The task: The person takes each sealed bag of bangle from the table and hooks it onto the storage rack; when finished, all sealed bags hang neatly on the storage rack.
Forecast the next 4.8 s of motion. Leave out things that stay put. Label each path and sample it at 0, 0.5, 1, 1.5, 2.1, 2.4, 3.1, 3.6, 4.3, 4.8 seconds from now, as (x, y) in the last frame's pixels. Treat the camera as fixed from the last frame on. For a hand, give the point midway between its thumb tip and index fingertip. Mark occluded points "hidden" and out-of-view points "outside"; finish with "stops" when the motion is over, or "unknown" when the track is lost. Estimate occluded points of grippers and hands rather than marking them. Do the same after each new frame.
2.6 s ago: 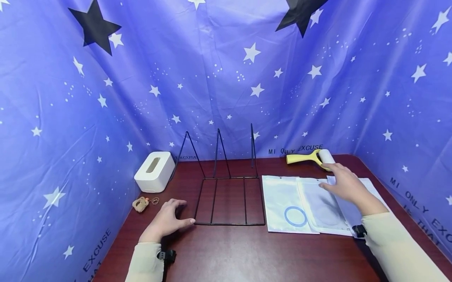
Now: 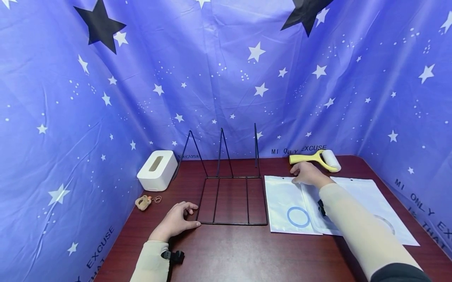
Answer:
sealed bag with blue bangle: (290, 204) (290, 204) (290, 205) (288, 202) (286, 200) (285, 196) (284, 194) (286, 192) (286, 197) (290, 200)
right hand: (296, 179) (295, 181) (296, 182) (295, 179) (292, 172) (292, 168) (296, 163) (303, 161) (307, 175) (313, 178)

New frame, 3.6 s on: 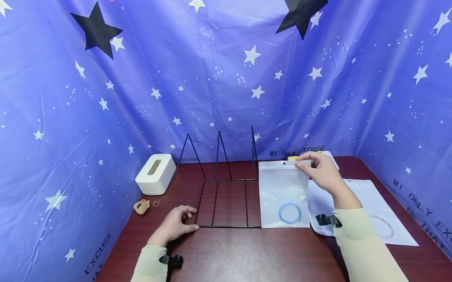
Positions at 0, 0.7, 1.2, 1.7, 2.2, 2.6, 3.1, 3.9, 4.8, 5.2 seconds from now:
sealed bag with blue bangle: (284, 194) (284, 199) (287, 202) (291, 204) (279, 204) (266, 206) (255, 205) (242, 209) (222, 214) (215, 214)
left hand: (201, 221) (200, 221) (200, 221) (200, 221) (200, 221) (200, 222) (199, 222) (194, 222) (206, 234) (206, 233)
right hand: (300, 163) (305, 177) (310, 180) (313, 182) (302, 184) (285, 184) (273, 182) (260, 187) (238, 193) (229, 195)

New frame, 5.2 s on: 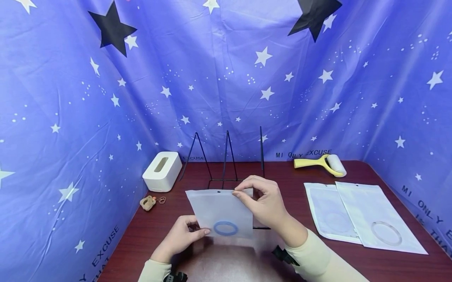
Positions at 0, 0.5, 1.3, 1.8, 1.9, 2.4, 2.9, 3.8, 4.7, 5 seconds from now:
sealed bag with blue bangle: (222, 213) (213, 210) (204, 206) (198, 203) (198, 203) (193, 203) (188, 202) (188, 198) (190, 187) (193, 181)
left hand: (211, 232) (204, 227) (194, 223) (185, 221) (184, 220) (180, 217) (175, 215) (174, 214) (176, 202) (178, 196)
right hand: (238, 194) (232, 198) (228, 197) (222, 196) (221, 196) (218, 195) (212, 193) (210, 185) (213, 173) (213, 166)

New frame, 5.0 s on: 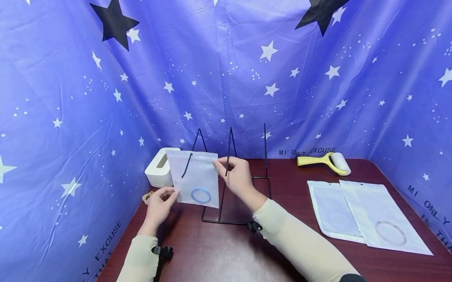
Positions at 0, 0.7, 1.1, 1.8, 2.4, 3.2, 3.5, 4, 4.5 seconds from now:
sealed bag with blue bangle: (195, 178) (197, 167) (200, 162) (202, 157) stops
left hand: (180, 193) (184, 181) (186, 176) (189, 172) (188, 173) (186, 175) (186, 179) (201, 196) (208, 207)
right hand: (216, 163) (217, 150) (218, 144) (220, 141) (220, 142) (224, 145) (231, 156) (264, 174) (306, 168)

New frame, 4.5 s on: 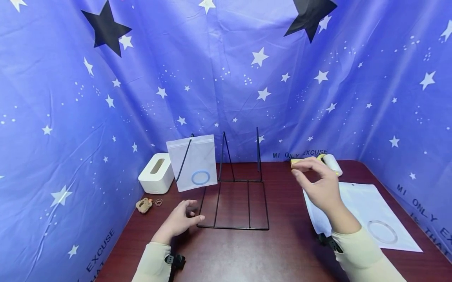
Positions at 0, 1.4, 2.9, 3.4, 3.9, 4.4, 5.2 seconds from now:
sealed bag with clear bangle: (318, 218) (318, 218) (330, 211) (325, 212) (320, 211) (321, 210) (313, 203)
right hand: (298, 170) (359, 157) (324, 186) (317, 187) (311, 187) (319, 185) (313, 175)

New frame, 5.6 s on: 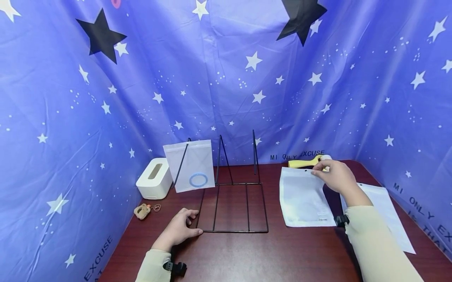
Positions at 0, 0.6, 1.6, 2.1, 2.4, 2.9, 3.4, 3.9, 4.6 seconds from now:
sealed bag with clear bangle: (306, 197) (306, 196) (311, 189) (310, 186) (307, 190) (302, 189) (294, 198) (277, 202) (249, 210)
right hand: (317, 173) (327, 171) (333, 172) (338, 170) (342, 170) (345, 170) (338, 174) (314, 179) (278, 189)

